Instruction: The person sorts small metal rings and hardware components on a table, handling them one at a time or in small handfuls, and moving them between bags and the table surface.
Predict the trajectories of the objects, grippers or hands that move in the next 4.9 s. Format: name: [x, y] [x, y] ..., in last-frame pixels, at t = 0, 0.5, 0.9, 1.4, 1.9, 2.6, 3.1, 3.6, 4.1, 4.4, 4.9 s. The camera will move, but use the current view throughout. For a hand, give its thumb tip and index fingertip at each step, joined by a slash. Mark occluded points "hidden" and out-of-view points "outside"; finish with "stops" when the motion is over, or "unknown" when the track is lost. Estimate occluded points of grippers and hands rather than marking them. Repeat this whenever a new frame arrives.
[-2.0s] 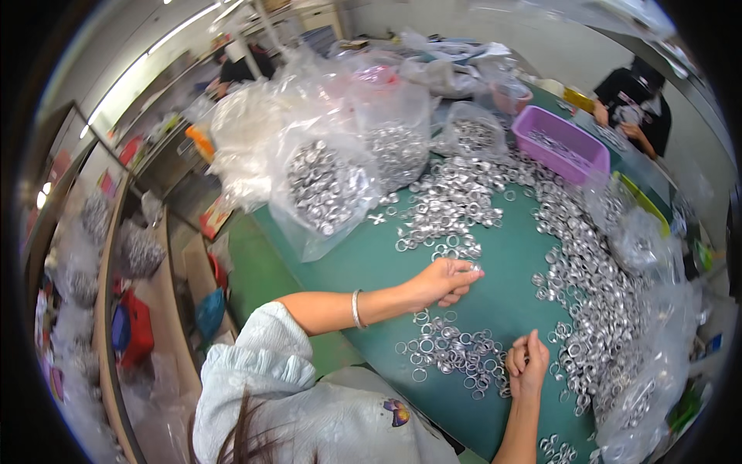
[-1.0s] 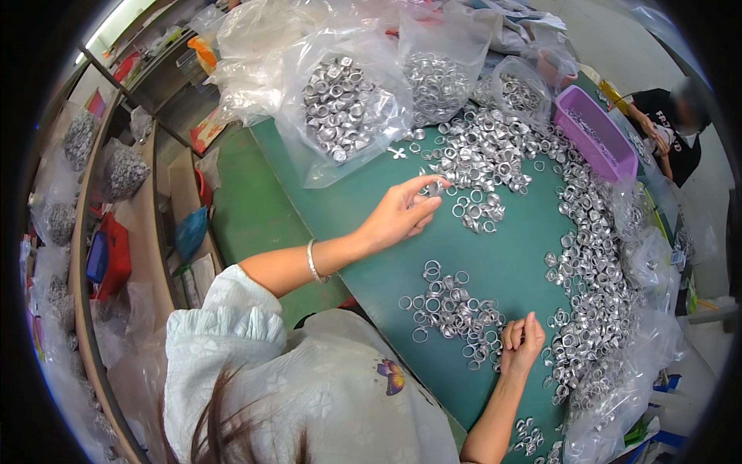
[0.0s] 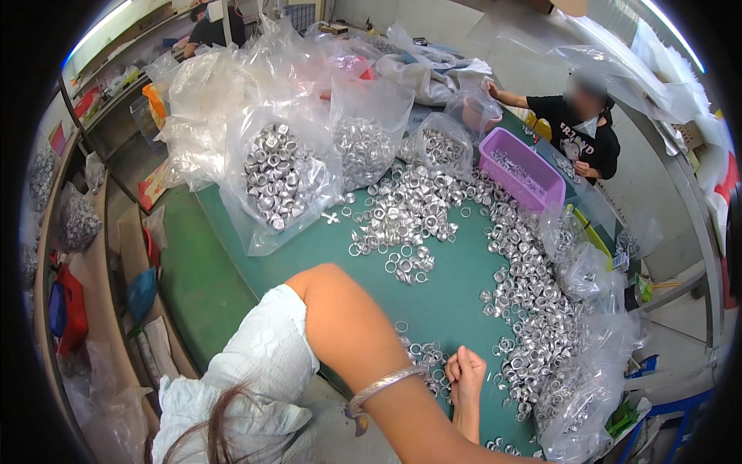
silver metal ring: hidden hidden hidden [474, 275] [449, 313] [579, 373] hidden hidden hidden hidden hidden
left hand: outside outside outside [473, 291]/[487, 279] [446, 321]/[452, 320] [582, 386]/[591, 378] [406, 324]/[421, 319] [415, 387]/[434, 365] [419, 386]/[438, 373] stops
right hand: [462, 347]/[451, 362] [462, 346]/[451, 361] [462, 346]/[450, 360] [462, 345]/[450, 359] [457, 345]/[446, 359] [452, 340]/[441, 354] [455, 367]/[460, 358] [438, 386]/[437, 380] [426, 389]/[428, 383] [429, 382]/[427, 373] [427, 377]/[424, 369]

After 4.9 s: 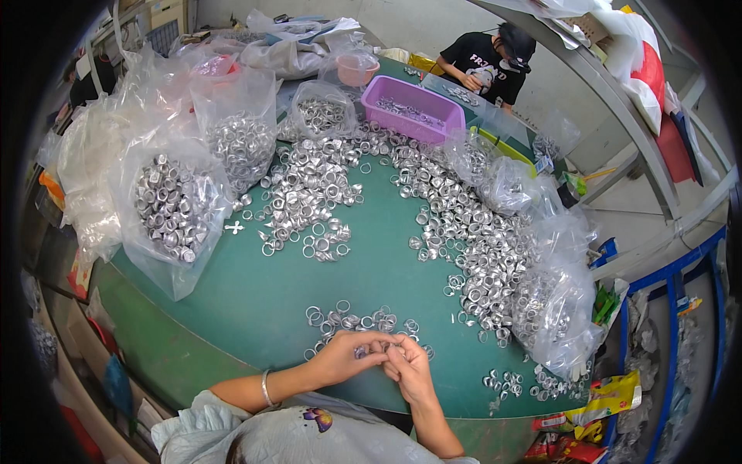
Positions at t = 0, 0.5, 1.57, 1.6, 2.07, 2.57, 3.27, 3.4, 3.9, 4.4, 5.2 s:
silver metal ring: [392, 346] [387, 345] [392, 356] [391, 354] [380, 328] [238, 95] hidden hidden hidden hidden hidden
handful of silver rings: [362, 350] [361, 348] [357, 362] [356, 361] [294, 253] [248, 142] hidden hidden hidden [354, 338] [341, 341]
silver metal ring: hidden hidden hidden hidden hidden hidden hidden [411, 324] [413, 329] [380, 335] [364, 337]
left hand: [384, 359]/[398, 338] [382, 356]/[395, 335] [385, 367]/[396, 346] [384, 366]/[396, 346] [372, 334]/[379, 321] [250, 106]/[260, 110] [348, 317]/[356, 308] [365, 317]/[368, 307] [388, 325]/[392, 309] [381, 348]/[383, 333] [366, 348]/[369, 333]
right hand: [390, 347]/[383, 340] [390, 343]/[383, 338] [392, 359]/[391, 344] [391, 359]/[391, 344] [394, 336]/[379, 341] [394, 337]/[381, 361] [427, 341]/[428, 333] [412, 332]/[412, 321] [424, 328]/[414, 327] [410, 338]/[404, 337] [397, 311]/[400, 311]

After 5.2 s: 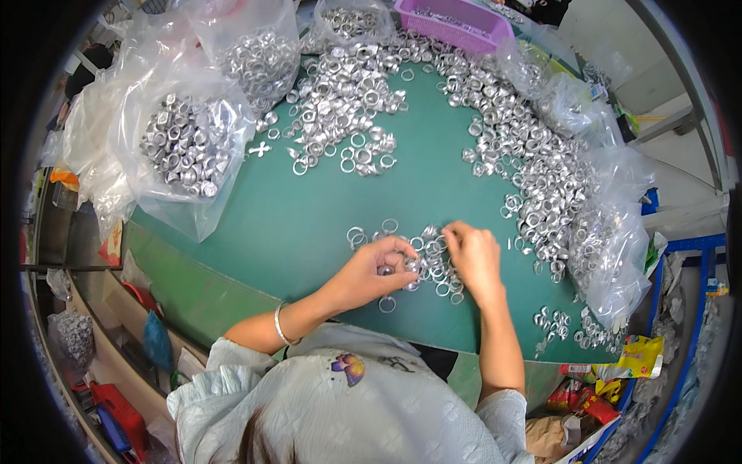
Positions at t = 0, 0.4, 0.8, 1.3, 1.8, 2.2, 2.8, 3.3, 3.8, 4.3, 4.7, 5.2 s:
handful of silver rings: [385, 269] [379, 274] [379, 274] [380, 264] [385, 276] [383, 279] [381, 281] [380, 280] [380, 280] [383, 280] [383, 267] [303, 179]
silver metal ring: [412, 264] [408, 269] [407, 267] [406, 254] [414, 271] [415, 277] [414, 282] [414, 283] [413, 283] [415, 282] [413, 268] [331, 163]
silver metal ring: hidden [428, 232] [429, 228] [437, 246] [426, 271] [429, 276] [425, 281] [427, 281] [428, 283] [430, 282] [430, 267] [425, 261]
small bunch of silver rings: hidden hidden hidden [468, 266] [455, 290] [453, 296] [446, 299] [445, 300] [446, 302] [449, 301] [448, 290] hidden
left hand: [414, 277]/[417, 259] [408, 282]/[410, 264] [409, 281]/[411, 263] [407, 266]/[411, 245] [416, 282]/[420, 262] [417, 292]/[418, 265] [416, 295]/[418, 269] [416, 294]/[417, 269] [417, 299]/[418, 274] [415, 297]/[419, 270] [414, 282]/[418, 258] [340, 173]/[342, 162]
right hand: [447, 233]/[450, 232] [430, 234]/[429, 224] [437, 235]/[441, 228] [438, 259]/[437, 253] [424, 284]/[426, 277] [425, 289]/[428, 284] [420, 290]/[418, 284] [418, 295]/[416, 287] [417, 296]/[414, 288] [418, 292]/[416, 285] [420, 283]/[417, 273] [421, 271]/[418, 262]

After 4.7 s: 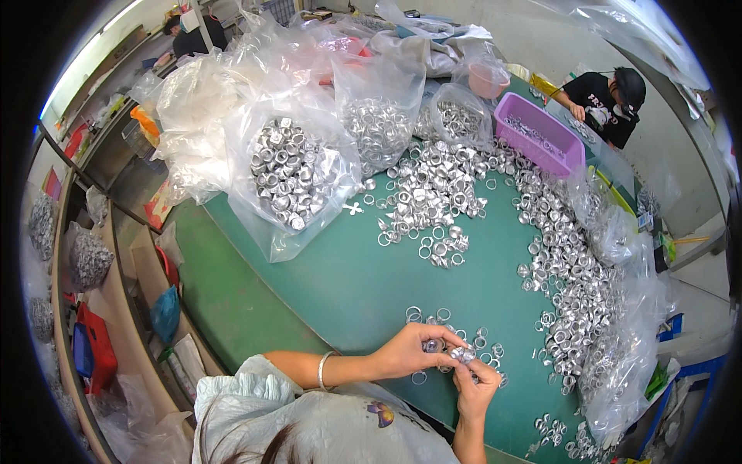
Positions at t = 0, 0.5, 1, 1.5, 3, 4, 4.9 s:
handful of silver rings: [432, 345] [396, 252] hidden hidden [429, 361] [428, 375] [434, 361]
silver metal ring: [457, 353] [423, 248] [385, 61] hidden hidden hidden hidden
silver metal ring: [467, 356] [465, 350] [458, 348] [466, 346] [475, 372] [458, 377] [457, 364]
left hand: [453, 364]/[463, 346] [428, 259]/[430, 249] [391, 74]/[377, 66] [389, 81]/[393, 81] [452, 375]/[459, 356] [449, 381]/[468, 363] [451, 368]/[463, 355]
right hand: [454, 366]/[455, 358] [459, 357]/[459, 349] [456, 356]/[456, 347] [461, 356]/[461, 348] [476, 370]/[467, 363] [454, 377]/[450, 365] [456, 371]/[459, 364]

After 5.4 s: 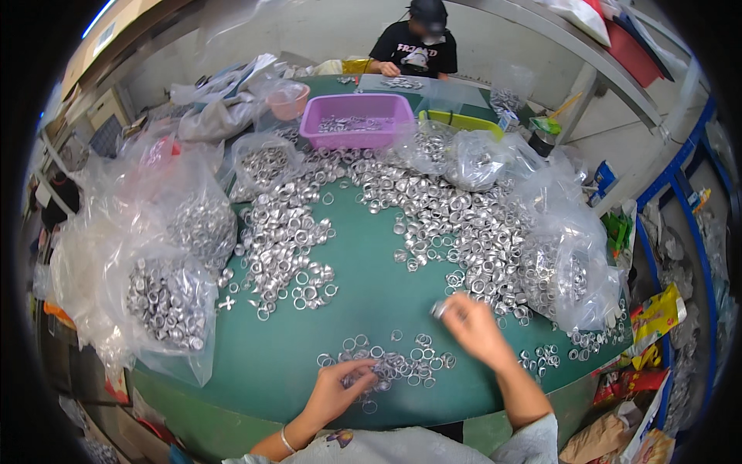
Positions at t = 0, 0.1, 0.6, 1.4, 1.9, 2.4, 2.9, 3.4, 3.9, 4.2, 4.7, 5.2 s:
handful of silver rings: [351, 378] [348, 377] [351, 382] [358, 390] [359, 396] [347, 378] [346, 385] [344, 392] [341, 396] [349, 399] [355, 405] [357, 401]
silver metal ring: [438, 310] [481, 241] hidden hidden hidden hidden hidden hidden hidden hidden hidden hidden
silver metal ring: hidden hidden hidden [396, 367] [390, 380] [389, 237] hidden hidden hidden hidden hidden hidden
silver metal ring: hidden hidden hidden hidden hidden hidden hidden [383, 347] [386, 342] [375, 386] [376, 393] [383, 387]
left hand: [370, 376]/[375, 362] [370, 374]/[375, 360] [357, 372]/[371, 365] [382, 390]/[380, 369] [389, 393]/[386, 373] [368, 370]/[371, 356] [358, 369]/[363, 359] [362, 384]/[364, 372] [362, 389]/[361, 370] [376, 400]/[368, 370] [390, 418]/[368, 366] [382, 400]/[376, 373]
right hand: [446, 312]/[446, 310] [482, 244]/[481, 245] [481, 227]/[472, 245] [402, 375]/[403, 374] [395, 388]/[396, 378] [398, 240]/[391, 244] [406, 263]/[397, 286] [390, 352]/[387, 339] [391, 349]/[388, 337] [387, 384]/[369, 381] [380, 397]/[371, 386] [395, 379]/[380, 388]

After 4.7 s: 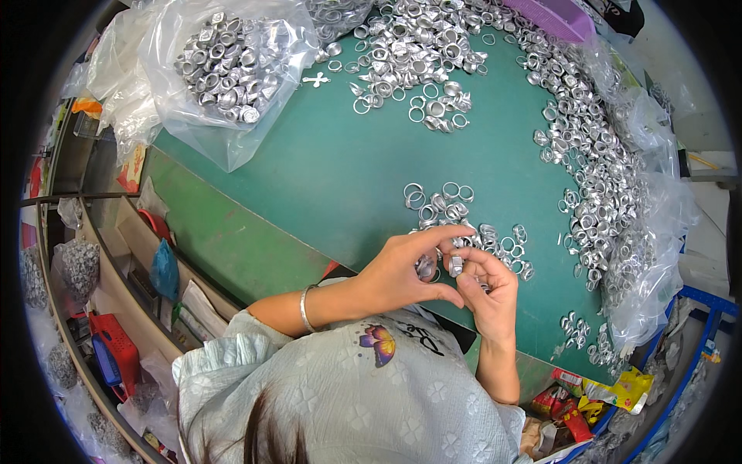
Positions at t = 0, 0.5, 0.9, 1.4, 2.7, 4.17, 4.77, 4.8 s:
handful of silver rings: [427, 268] [428, 264] [422, 250] [428, 253] [423, 247] [442, 270] [441, 259] [439, 258]
silver metal ring: [456, 266] [464, 261] [461, 243] [460, 244] hidden hidden hidden hidden
silver metal ring: hidden hidden hidden hidden [484, 232] [488, 265] [475, 258] [473, 256]
small bunch of silver rings: hidden hidden [482, 274] [475, 276] hidden hidden [484, 296] [486, 295]
left hand: [456, 303]/[473, 230] [455, 277]/[471, 242] [454, 262]/[468, 234] [452, 260]/[469, 233] [443, 249]/[460, 226] [467, 292]/[489, 251] [471, 273]/[481, 249] [471, 272]/[480, 248]
right hand: [459, 272]/[454, 253] [480, 259]/[458, 261] [509, 233]/[477, 236] [490, 247]/[469, 241] [489, 246]/[492, 236] [481, 277]/[483, 270] [494, 267]/[475, 260] [499, 264]/[477, 259]

